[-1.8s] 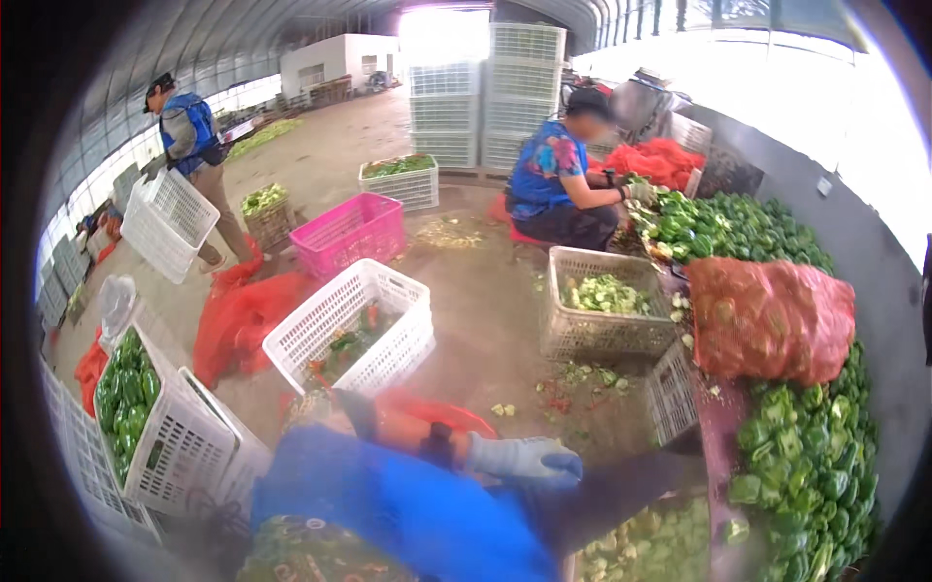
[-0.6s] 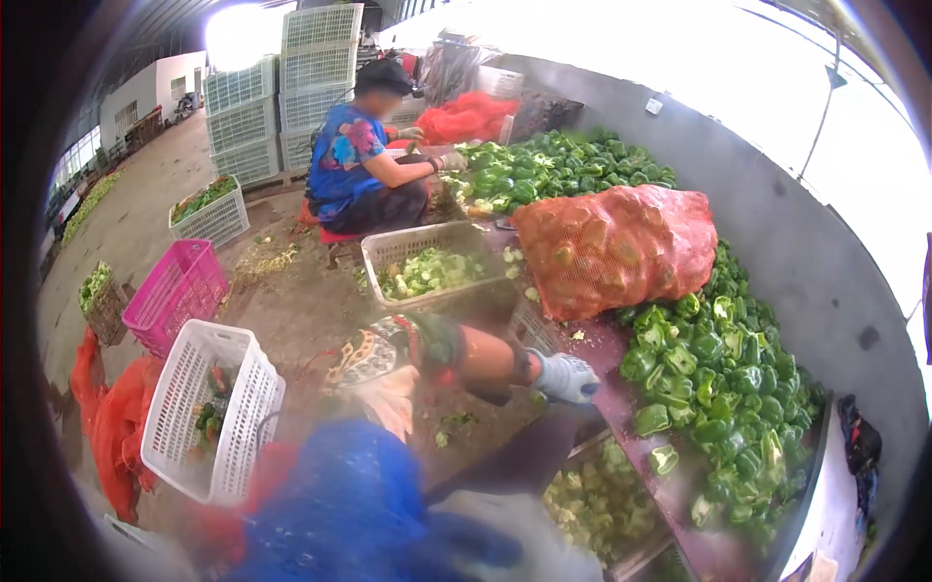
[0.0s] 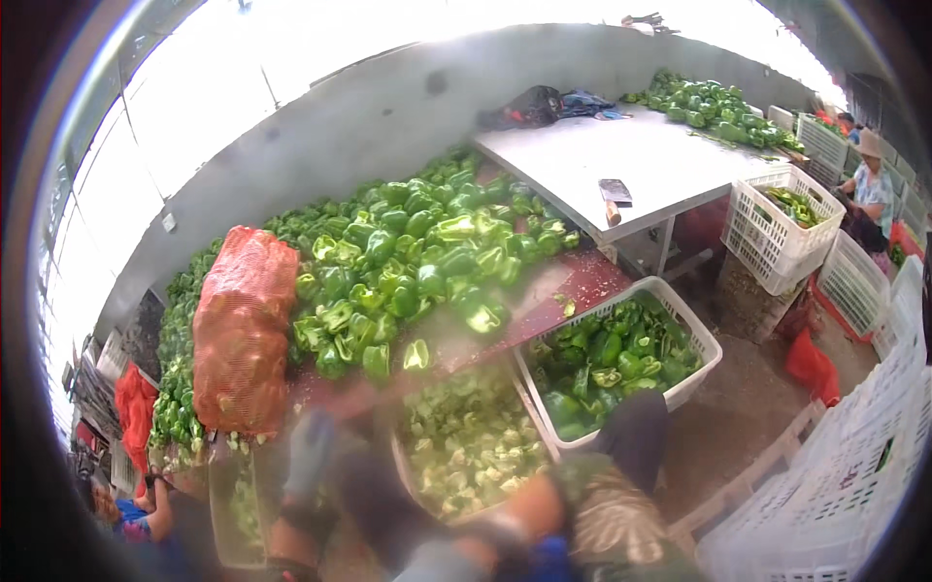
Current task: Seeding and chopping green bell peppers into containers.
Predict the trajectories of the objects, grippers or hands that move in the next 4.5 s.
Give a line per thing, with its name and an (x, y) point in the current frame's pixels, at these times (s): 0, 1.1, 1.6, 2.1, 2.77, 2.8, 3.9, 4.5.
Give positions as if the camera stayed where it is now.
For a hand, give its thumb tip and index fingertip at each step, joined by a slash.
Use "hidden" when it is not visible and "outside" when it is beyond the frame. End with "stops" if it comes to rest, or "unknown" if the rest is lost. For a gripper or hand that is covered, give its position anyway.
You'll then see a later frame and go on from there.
green bell pepper half: (482, 311) (502, 316) hidden hidden hidden hidden hidden (534, 448)
left hand: (330, 428)/(329, 418) (464, 357)/(461, 341) (485, 323)/(494, 307) (495, 328)/(494, 319) outside/(537, 579) outside/(536, 580) outside/(524, 577) (480, 458)/(492, 441)
right hand: outside (494, 316)/(508, 295) (602, 529)/(613, 508) outside (545, 544)/(542, 517) (547, 538)/(544, 512) (541, 553)/(535, 536) (529, 434)/(507, 419)

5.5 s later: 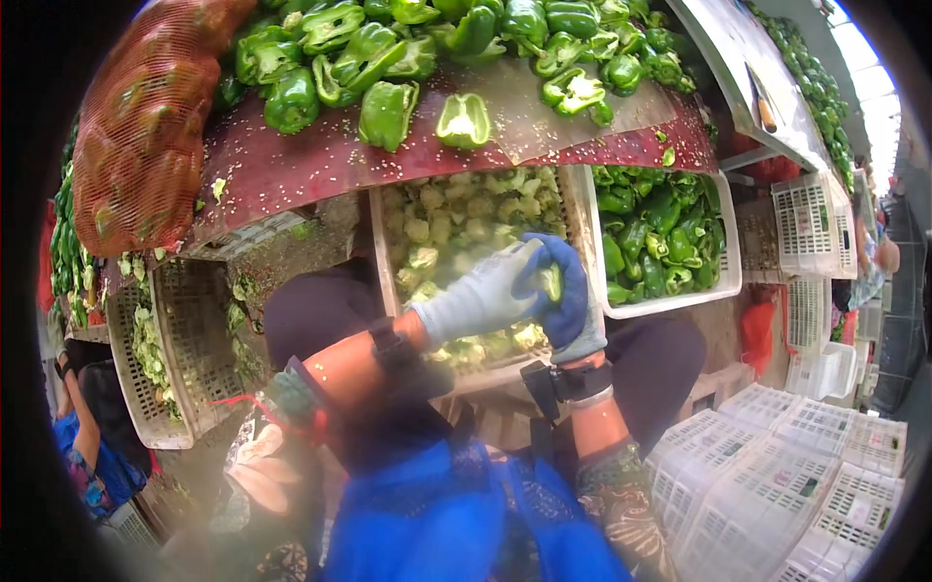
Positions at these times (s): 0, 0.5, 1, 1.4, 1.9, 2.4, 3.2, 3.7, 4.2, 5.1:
green bell pepper half: (549, 281) (588, 276) (543, 278) hidden hidden hidden hidden hidden hidden hidden
green bell pepper half with pale core: (463, 121) (463, 121) (463, 121) (463, 121) (464, 113) (551, 211) (542, 263) (646, 235) hidden hidden
green bell pepper half with stem: (574, 92) (574, 92) (574, 92) (574, 92) (574, 92) (574, 92) (574, 92) (574, 92) (578, 95) (564, 175)
left hand: (542, 298)/(544, 255) (494, 227)/(490, 199) (538, 204)/(541, 186) (554, 222)/(554, 195) (463, 135)/(456, 123) (525, 208)/(529, 191) (531, 320)/(552, 294) (520, 241)/(520, 222) (521, 234)/(515, 218) (559, 189)/(547, 159)
right hand: (527, 276)/(541, 235) (626, 255)/(592, 232) (526, 276)/(540, 257) (611, 227)/(634, 215) (464, 137)/(489, 98) (561, 229)/(583, 186) (566, 279)/(546, 249) (656, 234)/(662, 224) (559, 84)/(575, 79) (547, 193)/(575, 167)

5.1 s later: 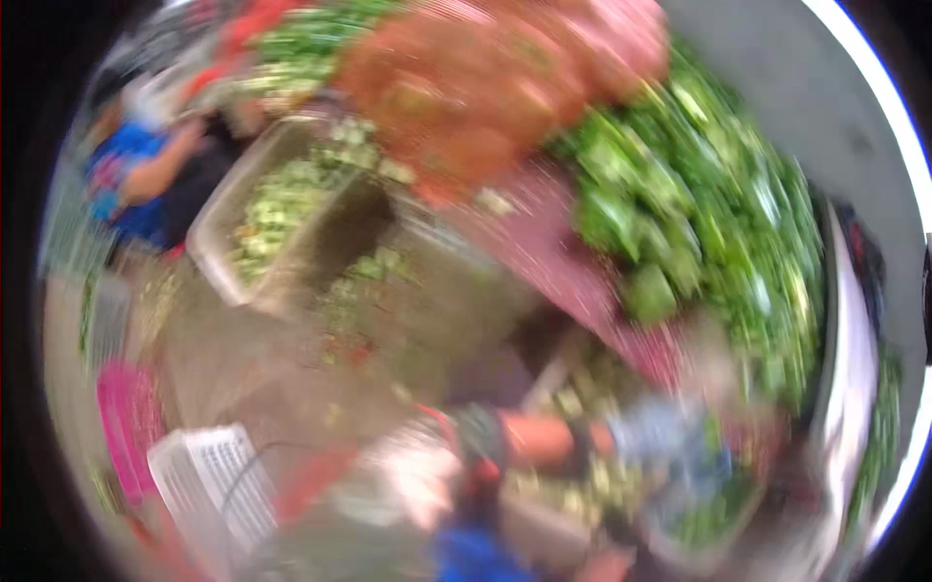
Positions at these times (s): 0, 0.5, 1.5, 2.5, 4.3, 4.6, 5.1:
green bell pepper half with stem: (712, 436) (727, 429) (678, 490) (653, 516) (666, 520) hidden hidden
left hand: (695, 436)/(705, 413) (709, 435)/(708, 427) (633, 503)/(665, 481) (673, 476)/(668, 473) (670, 495)/(669, 486) (675, 490)/(674, 482) (670, 487)/(669, 477)
right hand: (690, 436)/(714, 430) (691, 447)/(701, 447) (685, 486)/(682, 455) (668, 505)/(661, 486) (668, 516)/(682, 512) (693, 484)/(708, 483) (710, 456)/(714, 452)

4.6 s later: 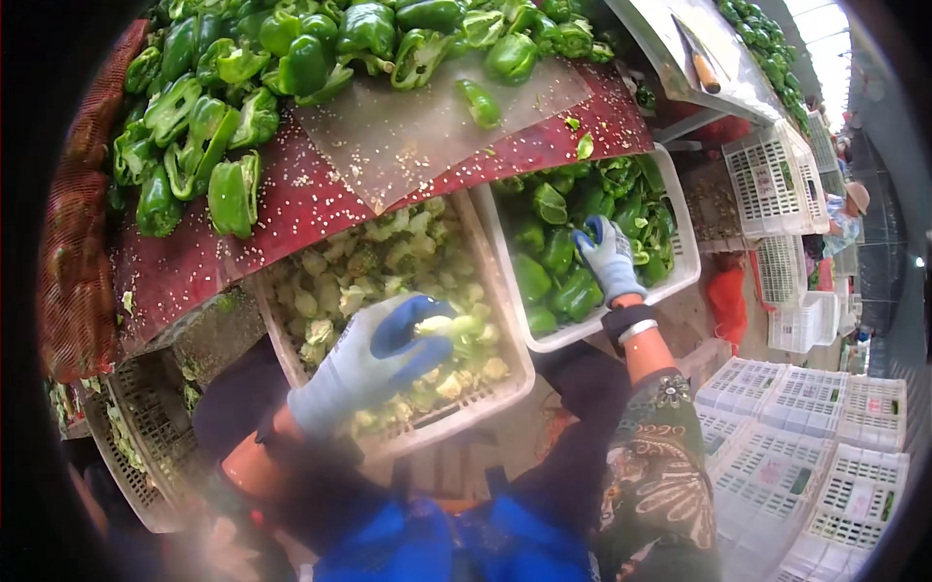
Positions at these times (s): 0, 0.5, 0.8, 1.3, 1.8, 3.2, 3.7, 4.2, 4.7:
narrow green pepper slice: (478, 103) (478, 103) (478, 103) (478, 103) (478, 103) (485, 137) (445, 333) (461, 357) hidden
pale pepper core with stem: (449, 326) (426, 331) (435, 324) (398, 302) (428, 292) hidden hidden hidden hidden
left hand: (442, 343)/(447, 322) (436, 343)/(439, 320) (435, 341)/(439, 316) (406, 322)/(410, 294) (450, 313)/(458, 289) (386, 279)/(364, 230) (442, 406)/(445, 357) (434, 410)/(451, 367) (394, 354)/(379, 302)
right hand: (566, 235)/(584, 217) (542, 199)/(545, 188) (512, 192)/(521, 188) (478, 185)/(504, 164) (540, 202)/(560, 181) (484, 134)/(478, 126) (455, 338)/(430, 297) (434, 423)/(450, 337) (579, 221)/(602, 212)

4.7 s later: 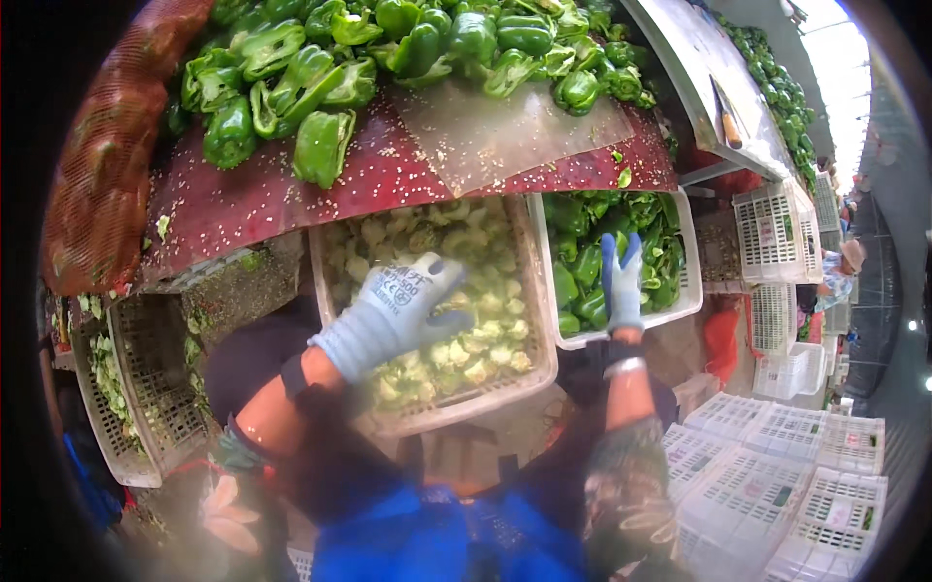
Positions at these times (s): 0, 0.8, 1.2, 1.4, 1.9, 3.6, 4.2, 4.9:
large blocky green pepper half: (323, 144) (300, 133) (370, 170) (419, 177) (454, 200) (363, 152) stops
pepper stem end with seed core: hidden hidden hidden hidden (547, 213) (498, 273) (481, 263) (497, 257)
left hand: (442, 319)/(432, 271) (341, 258)/(320, 245) (408, 188)/(382, 153) (430, 204)/(413, 159) (443, 180)/(449, 156) (489, 297)/(492, 258) (477, 254)/(476, 255) (484, 246)/(482, 242)
right hand: (600, 232)/(616, 229) (289, 165)/(326, 104) (374, 214)/(404, 145) (433, 218)/(474, 163) (558, 209)/(541, 187) (502, 292)/(503, 271) (488, 273)/(492, 257) (498, 258)/(502, 246)

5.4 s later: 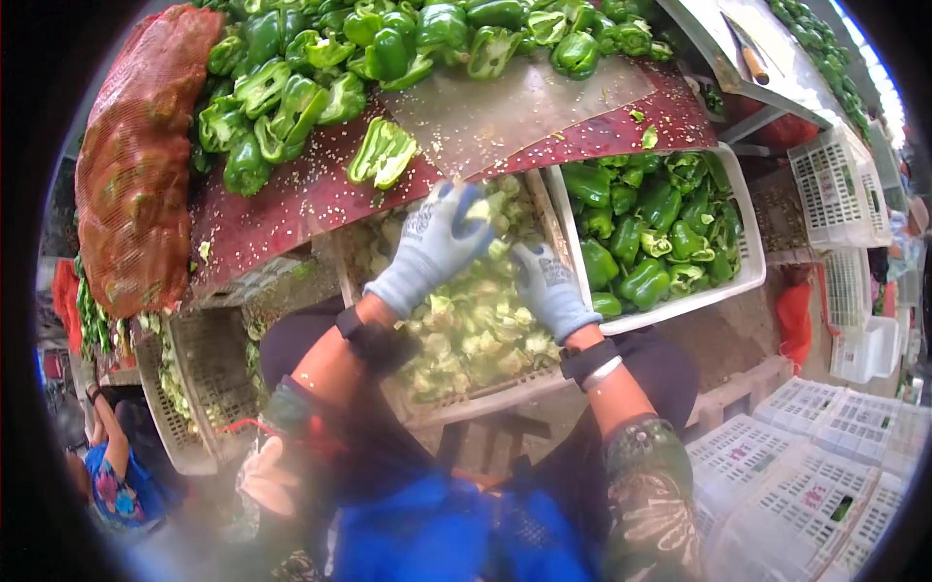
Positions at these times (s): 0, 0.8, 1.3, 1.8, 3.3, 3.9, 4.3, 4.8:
large blocky green pepper half: (382, 153) (382, 153) (406, 159) (479, 216) (747, 261) hidden hidden hidden
rounded green bell pepper half: hidden (395, 57) (395, 57) (395, 57) (395, 57) (395, 57) (377, 32) (463, 183)
left hand: (483, 220)/(479, 202) (455, 259)/(445, 227) (378, 185)/(358, 165) (449, 200)/(460, 201) (457, 259)/(458, 228) (495, 293)/(491, 266) (448, 252)/(436, 228) (428, 177)/(440, 151)
right hand: (518, 267)/(521, 249) (492, 175)/(501, 139) (429, 147)/(437, 127) (512, 207)/(522, 200) (765, 261)/(770, 253) (723, 197)/(731, 187) (380, 71)/(393, 12) (484, 163)/(491, 127)

